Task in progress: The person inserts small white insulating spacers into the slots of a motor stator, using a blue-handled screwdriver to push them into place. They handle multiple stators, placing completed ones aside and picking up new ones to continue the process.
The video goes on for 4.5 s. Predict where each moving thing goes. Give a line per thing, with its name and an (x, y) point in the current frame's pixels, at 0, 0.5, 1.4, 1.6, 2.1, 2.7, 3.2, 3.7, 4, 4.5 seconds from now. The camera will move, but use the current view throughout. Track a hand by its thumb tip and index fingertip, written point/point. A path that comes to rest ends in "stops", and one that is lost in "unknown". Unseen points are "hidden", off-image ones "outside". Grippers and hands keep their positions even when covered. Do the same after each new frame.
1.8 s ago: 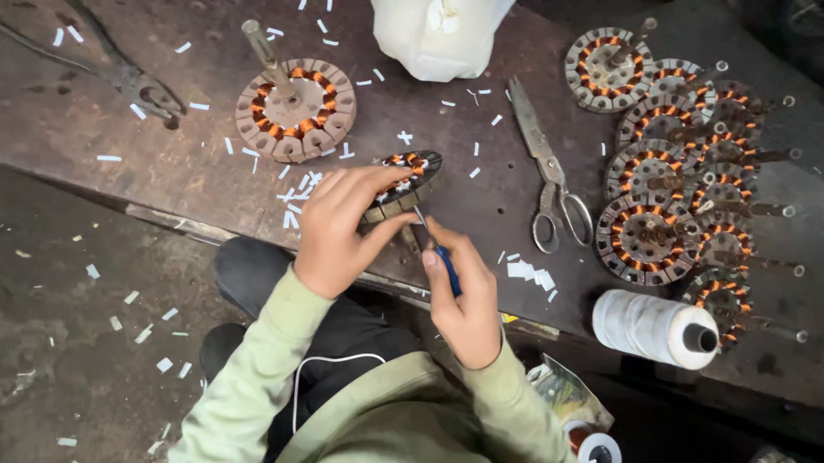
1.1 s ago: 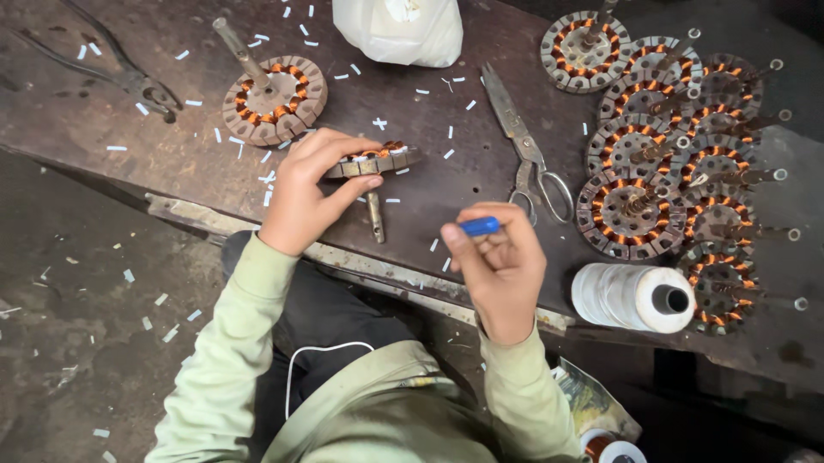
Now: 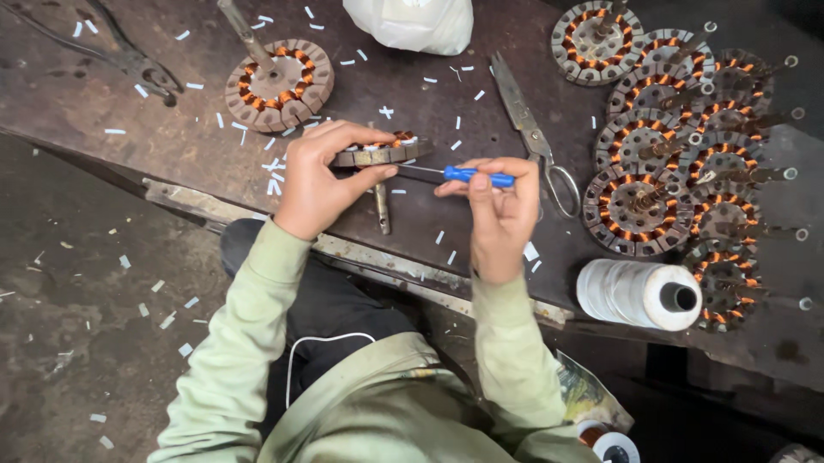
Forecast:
blue-handled screwdriver: (457, 175) (484, 166) (343, 202) (487, 181) (426, 181) stops
small white insulating spacer: hidden hidden hidden hidden hidden (523, 238) (524, 231) (535, 224) (539, 221) (402, 170)
small white insulating spacer: hidden hidden hidden hidden hidden (528, 239) (517, 179) stops
left hand: (393, 173)/(384, 142) (385, 170)/(377, 139) (374, 166)/(375, 140) (375, 174)/(364, 140) (373, 176)/(350, 146) (372, 176)/(351, 147) (372, 174)/(351, 146) (370, 174)/(350, 146) (369, 174)/(350, 146) (363, 173)/(352, 139)
right hand: (477, 175)/(488, 166) (510, 170)/(531, 155) (355, 228)/(341, 204) (499, 189)/(523, 177) (477, 221)/(486, 207) (517, 243)/(524, 231) (533, 229)/(531, 214) (536, 238)/(534, 214) (543, 224)/(543, 218) (418, 177)/(419, 171)

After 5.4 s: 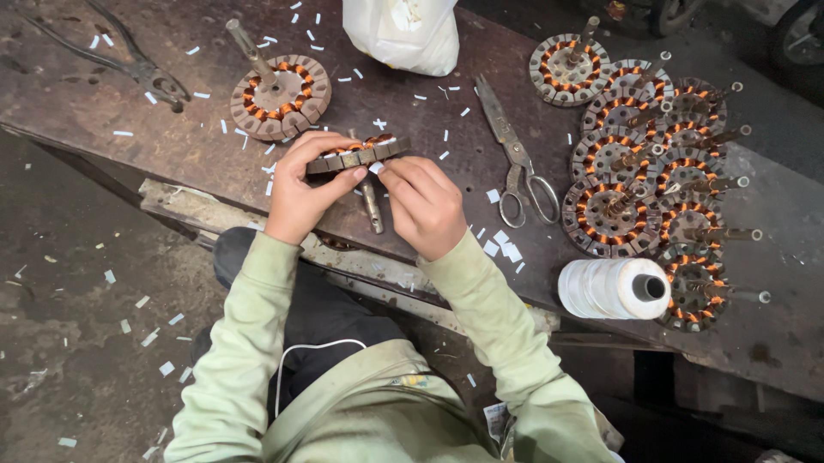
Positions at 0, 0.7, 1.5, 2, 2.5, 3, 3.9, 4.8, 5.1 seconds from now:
copper-wound motor stator with shaft: (353, 156) (359, 154) (360, 152) (367, 154) (369, 152) stops
small white insulating spacer: (376, 167) (383, 165) (390, 162) (398, 164) (389, 162) (388, 161) (385, 162) hidden hidden
left hand: (361, 174)/(352, 147) (368, 170)/(359, 146) (371, 170)/(363, 143) (370, 173)/(365, 145) (372, 168)/(364, 147) (376, 167)/(370, 145) (371, 176)/(376, 139) (383, 169)/(374, 137) (379, 177)/(373, 140)
right hand: (391, 187)/(383, 171) (391, 178)/(392, 170) (396, 180)/(394, 174) (405, 174)/(406, 167) (402, 173)/(399, 165) (391, 182)/(390, 169) (391, 186)/(382, 165) (383, 175)/(396, 138) (376, 182)/(395, 140)

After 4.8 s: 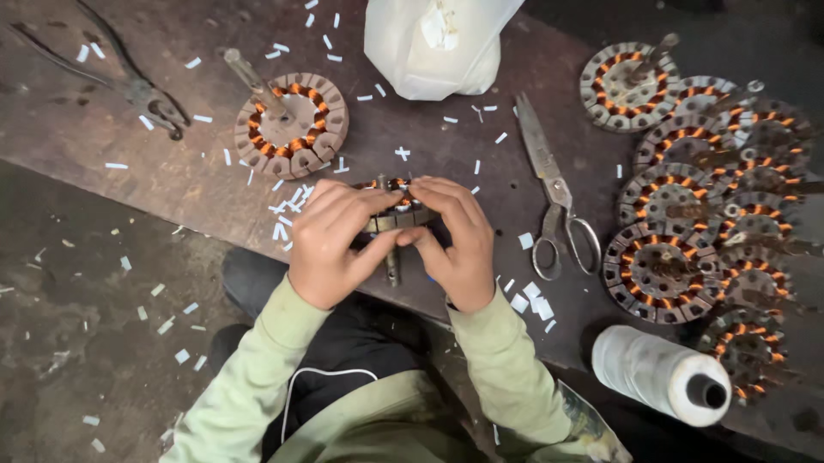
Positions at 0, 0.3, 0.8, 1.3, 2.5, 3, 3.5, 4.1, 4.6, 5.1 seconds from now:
copper-wound motor stator with shaft: (390, 212) (389, 209) (389, 209) (403, 212) (398, 217) (397, 229) (401, 229) (391, 224) (377, 204) (386, 200)
blue-handled screwdriver: (429, 242) (429, 242) (429, 242) (429, 242) (429, 242) (506, 289) (497, 258) (463, 267) (492, 200) (476, 183)
left hand: (398, 232)/(390, 197) (393, 236)/(389, 197) (382, 240)/(391, 209) (390, 208)/(378, 198) (398, 253)/(388, 207) (391, 247)/(385, 222) (394, 248)/(389, 222) (389, 244)/(380, 216) (383, 235)/(372, 201) (390, 243)/(393, 192)
right hand: (398, 232)/(416, 190) (389, 240)/(415, 191) (378, 252)/(414, 180) (382, 247)/(413, 183) (416, 271)/(448, 254) (532, 293)/(538, 278) (523, 256)/(534, 251) (469, 261)/(490, 262) (507, 207)/(550, 196) (487, 191)/(530, 180)

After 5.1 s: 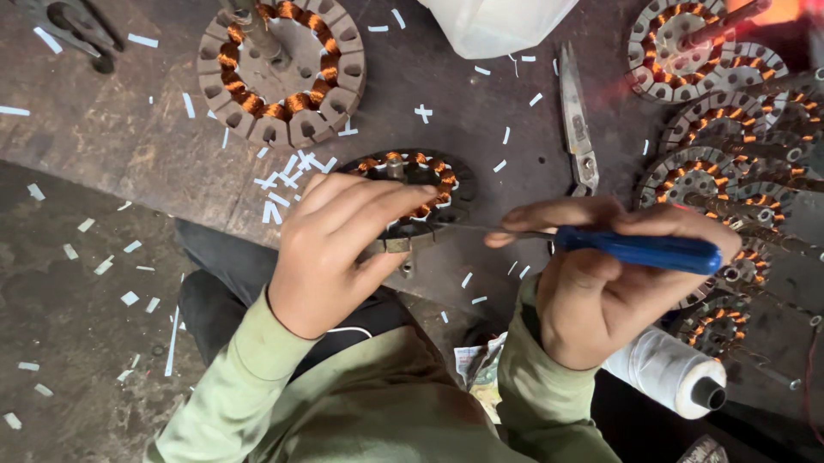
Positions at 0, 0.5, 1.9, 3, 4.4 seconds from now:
blue-handled screwdriver: (577, 239) (536, 227) (577, 217) (572, 205) (561, 212)
right hand: (594, 255)/(637, 229) (477, 217)/(517, 205) (510, 209)/(555, 208) (505, 205)/(578, 179) (508, 203)/(681, 177)

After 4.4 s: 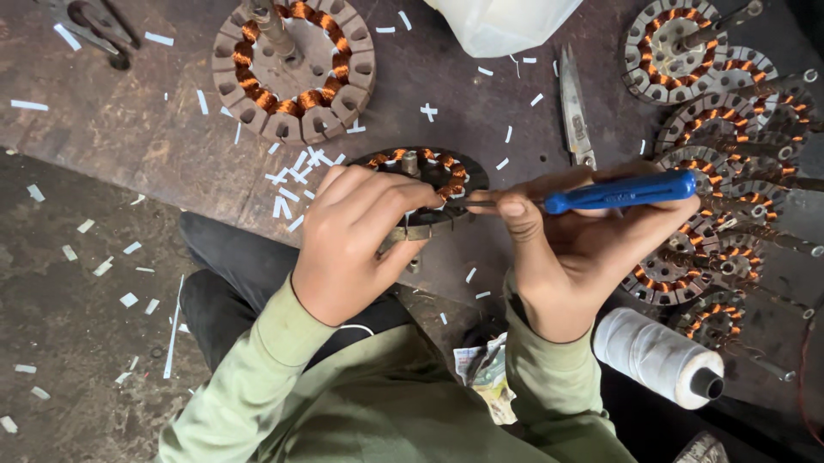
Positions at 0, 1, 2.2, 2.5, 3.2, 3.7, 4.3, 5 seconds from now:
copper-wound motor stator with shaft: (415, 192) (418, 196) (431, 233) (444, 250) (447, 249) (455, 257) (446, 240) (454, 237)
blue-handled screwdriver: (564, 202) (586, 249) (591, 313) (552, 297) (527, 303) (548, 369) (458, 300) hidden
left hand: (421, 238)/(426, 198) (418, 236)/(422, 202) (440, 252)/(429, 229) (450, 265)/(437, 241) (451, 263)/(441, 241) (458, 282)/(449, 245) (442, 264)/(440, 227) (440, 254)/(448, 230)
right hand: (514, 195)/(675, 167) (532, 224)/(610, 221) (550, 290)/(622, 297) (514, 281)/(566, 284) (496, 282)/(533, 292) (526, 341)/(508, 351) (458, 314)/(467, 268) (454, 278)/(455, 247)

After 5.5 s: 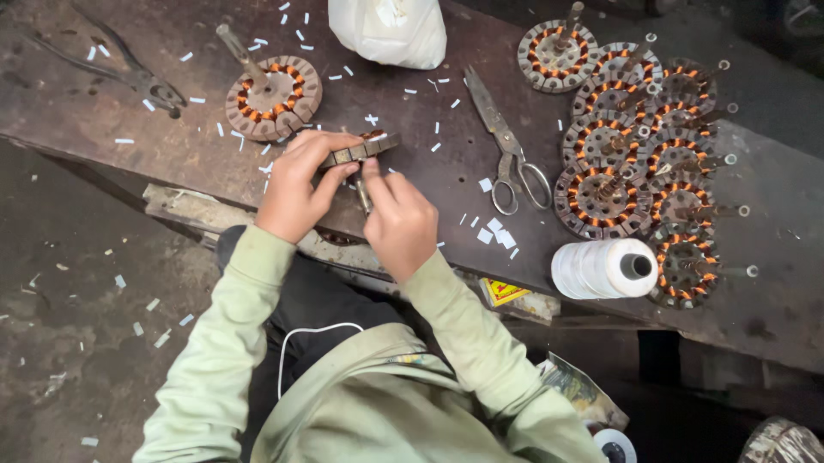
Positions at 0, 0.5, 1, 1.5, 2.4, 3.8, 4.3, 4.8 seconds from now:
copper-wound motor stator with shaft: (359, 149) (358, 149) (353, 150) (355, 150) (241, 202) (266, 36) hidden hidden
blue-handled screwdriver: hidden hidden (427, 239) (402, 212) (433, 239) (411, 201) (446, 211) (446, 211)
left hand: (350, 168)/(351, 144) (343, 165)/(349, 141) (346, 169)/(353, 143) (359, 166)/(346, 146) (211, 185)/(206, 178) unknown
right hand: (376, 202)/(363, 164) (363, 195)/(356, 162) (372, 193)/(365, 161) (402, 215)/(405, 213) (417, 220)/(416, 217) (420, 229)/(424, 189) (425, 243)/(429, 211) (669, 345)/(684, 338)

